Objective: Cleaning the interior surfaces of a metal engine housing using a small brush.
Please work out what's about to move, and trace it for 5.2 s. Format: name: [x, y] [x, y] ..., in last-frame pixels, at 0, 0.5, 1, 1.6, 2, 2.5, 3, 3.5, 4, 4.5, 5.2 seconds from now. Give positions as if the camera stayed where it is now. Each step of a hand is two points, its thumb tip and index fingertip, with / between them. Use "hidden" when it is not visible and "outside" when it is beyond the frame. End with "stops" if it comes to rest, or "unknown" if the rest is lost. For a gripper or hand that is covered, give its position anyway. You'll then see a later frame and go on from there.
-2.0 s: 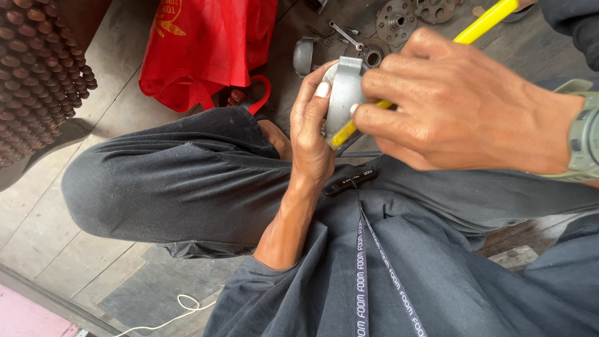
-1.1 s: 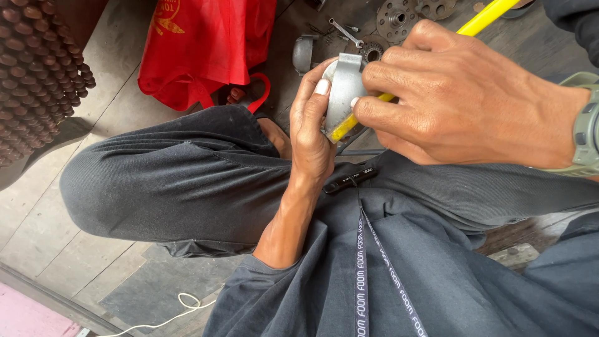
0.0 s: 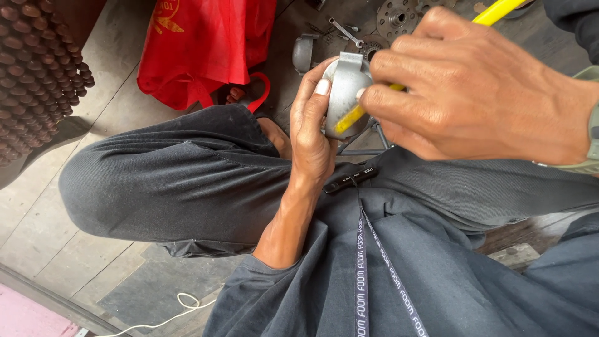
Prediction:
small yellow brush: [352, 117] [347, 129] [344, 139] [348, 121] [345, 127] [349, 119] [348, 121] [346, 130] [344, 137] [344, 137] [349, 122]
right hand: [375, 99]/[405, 103] [373, 113]/[391, 110] [371, 122]/[388, 121] [372, 106]/[395, 103] [371, 115]/[393, 109] [373, 108]/[398, 102] [373, 111]/[395, 104] [371, 116]/[392, 112] [370, 122]/[389, 118] [368, 120]/[388, 120] [373, 110]/[394, 103]

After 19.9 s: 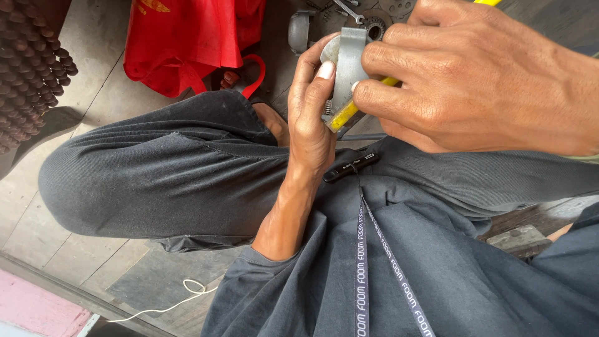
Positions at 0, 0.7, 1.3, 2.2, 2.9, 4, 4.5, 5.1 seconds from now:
small yellow brush: [345, 114] [347, 111] [346, 115] [346, 119] [346, 124] [345, 123] [349, 112] [348, 131]
right hand: [367, 97]/[397, 93] [370, 92]/[402, 91] [370, 98]/[402, 94] [372, 103]/[396, 97] [374, 107]/[394, 103] [373, 104]/[398, 101] [377, 96]/[405, 90] [375, 120]/[392, 108]

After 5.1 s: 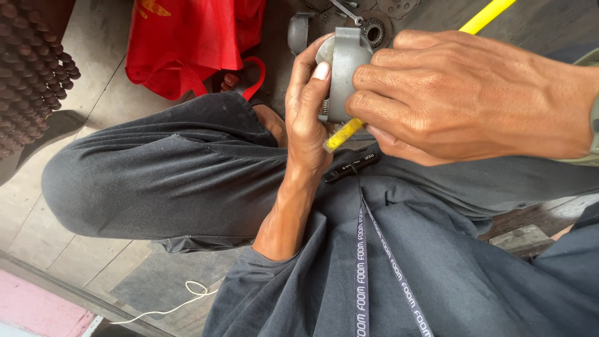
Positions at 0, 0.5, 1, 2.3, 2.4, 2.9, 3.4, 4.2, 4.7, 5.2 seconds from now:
small yellow brush: [345, 133] [346, 166] [345, 158] [342, 116] [343, 112] [348, 97] [351, 91] [349, 99] [352, 93] [349, 105]
right hand: [372, 122]/[388, 110] [354, 118]/[370, 128] [357, 113]/[374, 126] [371, 116]/[391, 94] [370, 108]/[391, 88] [373, 85]/[396, 71] [373, 66]/[405, 63] [373, 85]/[397, 74] [377, 72]/[407, 68] [375, 90]/[405, 81]

